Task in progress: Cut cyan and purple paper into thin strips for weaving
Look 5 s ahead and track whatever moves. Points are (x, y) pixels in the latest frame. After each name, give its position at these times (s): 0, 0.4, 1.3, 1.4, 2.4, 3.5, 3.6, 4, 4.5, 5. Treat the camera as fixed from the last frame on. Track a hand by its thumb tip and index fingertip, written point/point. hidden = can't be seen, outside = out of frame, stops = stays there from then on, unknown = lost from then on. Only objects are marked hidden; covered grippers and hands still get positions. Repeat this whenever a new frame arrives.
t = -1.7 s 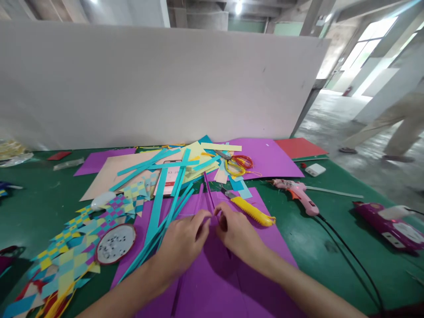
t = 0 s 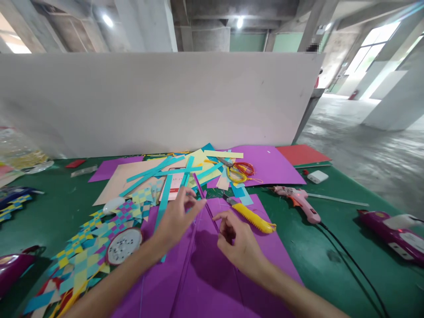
yellow utility knife: (250, 216) (250, 216) (250, 216) (250, 216) (255, 281) (255, 281) (255, 280) (252, 293) (250, 295) (250, 291)
folded purple paper strip: (212, 216) (206, 224) (210, 230) (211, 230) (207, 223) stops
left hand: (199, 200)/(195, 197) (205, 211)/(200, 210) (205, 243)/(215, 236) (209, 244)/(214, 235) (216, 252)/(211, 228) (216, 252)/(211, 228) (216, 251)/(211, 228) (216, 252)/(209, 235) stops
right hand: (223, 241)/(213, 225) (211, 246)/(209, 223) (222, 234)/(218, 239) (233, 222)/(229, 222) (272, 292)/(239, 278) (269, 297)/(237, 275) (269, 296)/(238, 274) (265, 310)/(234, 279) (263, 310)/(233, 278) (260, 307)/(232, 275)

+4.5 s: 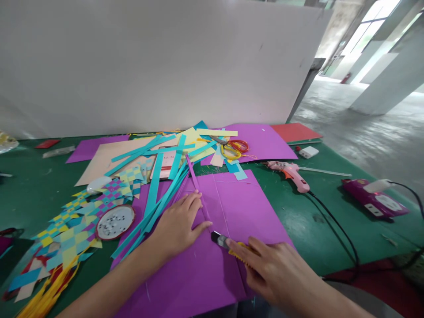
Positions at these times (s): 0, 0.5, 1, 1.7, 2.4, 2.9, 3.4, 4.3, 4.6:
yellow utility knife: (243, 253) (243, 250) (243, 247) (244, 246) (245, 244) (244, 241) (246, 238) (251, 240) (255, 237)
left hand: (210, 222)/(203, 209) (211, 222)/(203, 208) (211, 222)/(204, 207) (210, 214)/(204, 204) (212, 215)/(205, 203) (212, 215)/(205, 203) (213, 216)/(206, 203) (219, 227)/(207, 204) (217, 224)/(206, 203)
right hand: (253, 265)/(226, 242) (251, 262)/(226, 240) (251, 260)/(226, 238) (252, 258)/(228, 235) (250, 255)/(227, 234) (249, 253)/(227, 233) (252, 248)/(231, 228) (258, 253)/(235, 236) (264, 248)/(237, 232)

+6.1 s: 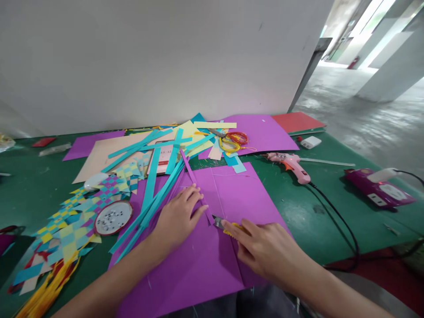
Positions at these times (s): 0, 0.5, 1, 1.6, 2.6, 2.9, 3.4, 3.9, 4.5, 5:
folded purple paper strip: (197, 186) (196, 186) (197, 187) (197, 187) (197, 187) (196, 186) (197, 186) (196, 186) (198, 191) (200, 195)
right hand: (243, 242)/(223, 223) (242, 244)/(221, 225) (243, 242)/(223, 223) (244, 243)/(224, 223) (248, 241)/(226, 223) (243, 237)/(223, 220) (244, 239)/(225, 221) (240, 237)/(222, 218) (243, 245)/(223, 224) (241, 254)/(222, 229)

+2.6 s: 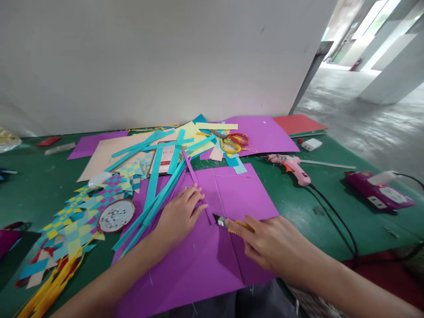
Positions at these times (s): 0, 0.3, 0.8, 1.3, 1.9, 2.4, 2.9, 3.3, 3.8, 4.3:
yellow utility knife: (242, 228) (240, 226) (240, 226) (239, 226) (236, 233) (234, 238) (234, 238) (234, 236) (231, 232) (229, 227)
folded purple paper strip: (198, 186) (197, 186) (198, 186) (198, 186) (199, 190) (201, 194) stops
right hand: (248, 240)/(226, 223) (243, 236)/(223, 220) (244, 238)/(225, 221) (240, 237)/(223, 217) (243, 245)/(223, 224) (241, 253)/(222, 228) (243, 252)/(223, 228) (241, 249)/(222, 225) (239, 244)/(220, 222) (235, 239)/(219, 218)

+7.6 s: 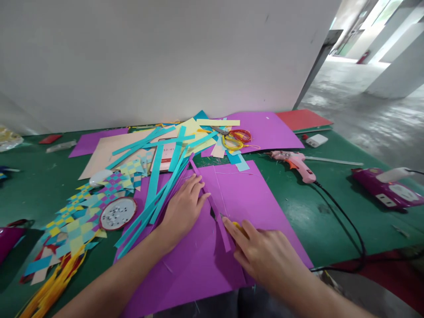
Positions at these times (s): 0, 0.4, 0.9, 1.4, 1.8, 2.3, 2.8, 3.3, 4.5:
yellow utility knife: (234, 230) (234, 230) (237, 229) (234, 220) (233, 218) (233, 217) (234, 219) (229, 210) (237, 222)
folded purple paper strip: (211, 203) (214, 208) (214, 209) (213, 207) (213, 208) (212, 207) (214, 208) (212, 203) (219, 219)
left hand: (208, 193)/(206, 185) (210, 199)/(213, 198) (210, 200)/(212, 199) (210, 201)/(212, 200) (215, 200)/(211, 187) (214, 201)/(209, 186) (208, 193)/(210, 187) (205, 192)/(210, 189) (209, 197)/(212, 197)
right hand: (241, 244)/(226, 221) (242, 242)/(225, 220) (243, 239)/(226, 218) (238, 233)/(222, 211) (237, 229)/(223, 210) (237, 227)/(223, 209) (239, 230)/(223, 209) (230, 221)/(220, 202) (244, 232)/(227, 211)

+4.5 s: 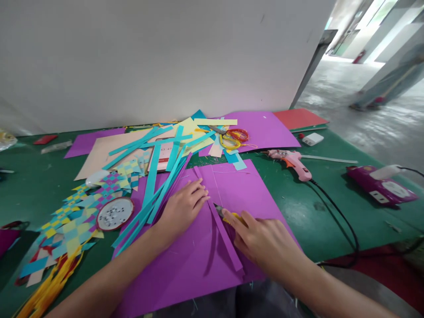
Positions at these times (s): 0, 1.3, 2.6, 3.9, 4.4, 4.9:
yellow utility knife: (235, 220) (232, 219) (226, 206) (225, 206) (222, 200) (221, 198)
folded purple paper strip: (217, 218) (221, 234) (221, 232) (226, 243) (228, 247) (228, 247)
left hand: (207, 196)/(210, 196) (213, 205)/(205, 187) (212, 199)/(206, 189) (213, 204)/(206, 185) (214, 207)/(205, 186) (208, 193)/(204, 181)
right hand: (241, 230)/(224, 210) (240, 230)/(223, 211) (227, 214)/(217, 196) (229, 216)/(217, 198) (222, 207)/(213, 192) (223, 206)/(212, 191)

